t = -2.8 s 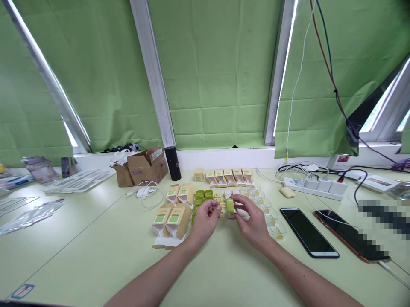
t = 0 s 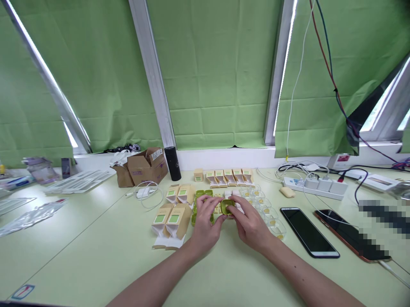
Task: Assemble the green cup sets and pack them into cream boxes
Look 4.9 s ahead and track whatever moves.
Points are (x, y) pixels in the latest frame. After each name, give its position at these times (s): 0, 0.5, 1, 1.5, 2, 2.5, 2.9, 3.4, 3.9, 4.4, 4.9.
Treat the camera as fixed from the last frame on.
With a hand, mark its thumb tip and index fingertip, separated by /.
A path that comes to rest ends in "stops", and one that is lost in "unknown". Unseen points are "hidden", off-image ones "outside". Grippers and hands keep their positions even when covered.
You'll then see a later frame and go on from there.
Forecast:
green cup lid: (227, 206) (227, 207) (226, 205) (228, 203) (226, 209) (221, 204) (216, 200) (215, 199) (213, 199) (218, 203) (219, 203)
white cup insert: hidden hidden hidden hidden hidden hidden hidden (241, 214) (240, 218) (233, 204) (234, 204)
left hand: (224, 213)/(225, 200) (225, 213)/(225, 200) (226, 211)/(223, 199) (221, 211)/(222, 197) (220, 212)/(226, 202) (222, 211)/(221, 196) (221, 207)/(217, 193) (219, 208)/(214, 193) (219, 208)/(211, 193) (221, 212)/(218, 195) (219, 212)/(220, 195)
right hand: (237, 215)/(225, 207) (236, 214)/(225, 205) (235, 213)/(228, 204) (236, 208)/(231, 203) (233, 210)/(227, 209) (241, 204)/(235, 203) (239, 211)/(240, 214) (243, 228)/(242, 218) (246, 226)/(242, 221) (236, 203)/(234, 202) (237, 204)/(236, 200)

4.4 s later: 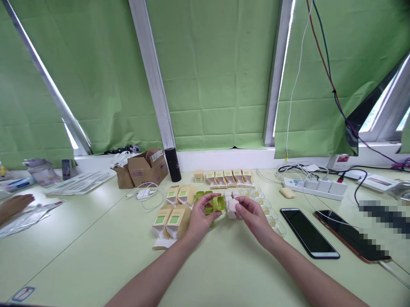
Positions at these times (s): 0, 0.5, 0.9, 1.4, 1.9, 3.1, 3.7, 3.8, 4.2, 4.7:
green cup lid: (218, 204) (219, 204) (219, 204) (219, 204) (219, 204) (225, 211) (226, 209) (226, 207) (226, 206) (224, 201)
left hand: (221, 213)/(218, 196) (219, 213)/(220, 196) (219, 213)/(220, 197) (219, 213)/(220, 197) (219, 212)/(219, 197) (225, 219)/(224, 204) (229, 216)/(228, 201) (228, 215)/(226, 197) (226, 215)/(226, 199) (224, 209)/(224, 195)
right hand: (236, 204)/(234, 203) (237, 205)/(236, 201) (236, 206)/(237, 201) (233, 209)/(234, 202) (234, 208)/(231, 198) (230, 208)/(227, 208) (230, 208)/(227, 203) (231, 207)/(228, 203) (230, 208)/(231, 206) (228, 215)/(229, 201)

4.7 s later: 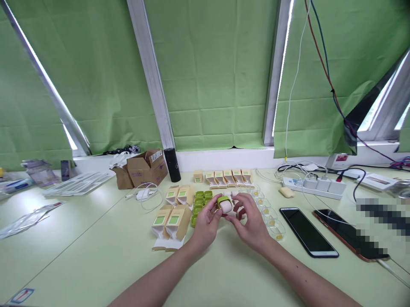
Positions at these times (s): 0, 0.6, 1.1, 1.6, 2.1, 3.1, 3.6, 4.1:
white cup insert: (226, 206) (228, 211) (228, 210) (228, 211) (226, 210) (227, 209) (227, 206) (232, 197)
left hand: (224, 209)/(223, 195) (226, 211)/(227, 198) (230, 211)/(226, 201) (229, 212)/(226, 200) (232, 213)/(227, 202) (231, 212)/(226, 200) (232, 215)/(227, 197) (217, 205)/(220, 193)
right hand: (228, 215)/(229, 201) (231, 215)/(223, 204) (231, 216)/(223, 204) (230, 215)/(223, 202) (231, 214)/(223, 205) (230, 216)/(224, 201) (232, 213)/(228, 201) (233, 199)/(233, 194)

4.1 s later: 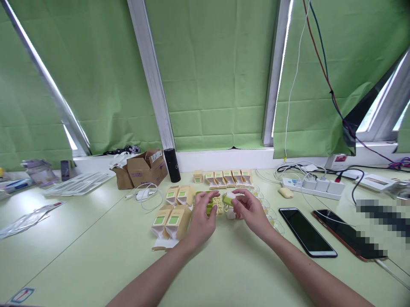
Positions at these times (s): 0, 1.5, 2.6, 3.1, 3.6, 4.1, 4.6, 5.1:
green cup lid: (226, 200) (221, 193) (212, 188) (213, 189) (212, 189) stops
white cup insert: (231, 197) (226, 197) (217, 192) (217, 194) (216, 193) stops
clear plastic cup: (278, 232) (278, 232) (273, 229) (247, 235) (227, 237) (226, 198) (226, 201) (224, 203)
left hand: (217, 205)/(220, 193) (224, 195)/(224, 197) (212, 189)/(215, 197) stops
right hand: (233, 199)/(233, 195) (229, 196)/(229, 201) (274, 226)/(270, 223) (258, 238)/(254, 246) (238, 247)/(227, 227) (231, 193)/(230, 192) (232, 197)/(234, 196) (226, 206)/(228, 195)

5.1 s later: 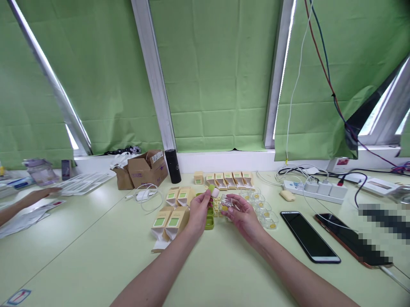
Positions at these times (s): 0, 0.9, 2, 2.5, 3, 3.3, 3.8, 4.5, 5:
green cup lid: (211, 188) (217, 193) (223, 201) (223, 202) (223, 203) (223, 203) (227, 197) (227, 198) (229, 196)
white cup insert: (215, 193) (220, 197) hidden hidden hidden hidden hidden hidden (230, 201)
right hand: (228, 208)/(229, 197) (230, 204)/(230, 196) (226, 208)/(229, 196) (225, 210)/(226, 195) (225, 208)/(227, 195) (226, 208)/(228, 194) (230, 203)/(232, 191) (230, 202)/(229, 194) (236, 197)/(233, 189)

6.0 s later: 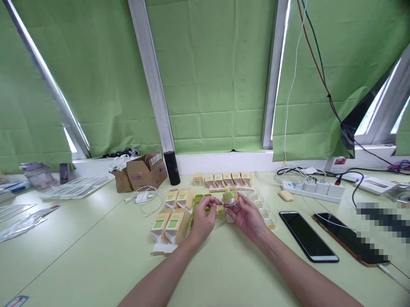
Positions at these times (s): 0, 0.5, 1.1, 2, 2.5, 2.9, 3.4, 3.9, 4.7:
green cup lid: (228, 198) (227, 198) (225, 202) (226, 214) (230, 226) (230, 229) stops
clear plastic cup: (230, 200) (228, 201) (226, 204) (224, 219) (230, 231) (230, 235) stops
left hand: (217, 203)/(219, 205) (223, 203)/(220, 193) (228, 211)/(223, 192) (230, 227)/(229, 211) (234, 242)/(233, 226) (234, 245)/(232, 230) (219, 204)/(219, 202) (217, 192)/(215, 198) (208, 187)/(211, 181)
right hand: (238, 197)/(236, 193) (233, 201)/(236, 190) (226, 209)/(232, 191) (247, 194)/(247, 186) (246, 194)/(246, 188) (245, 194)/(244, 189) (245, 194)/(244, 189) (242, 196)/(241, 191) (242, 196)/(240, 191)

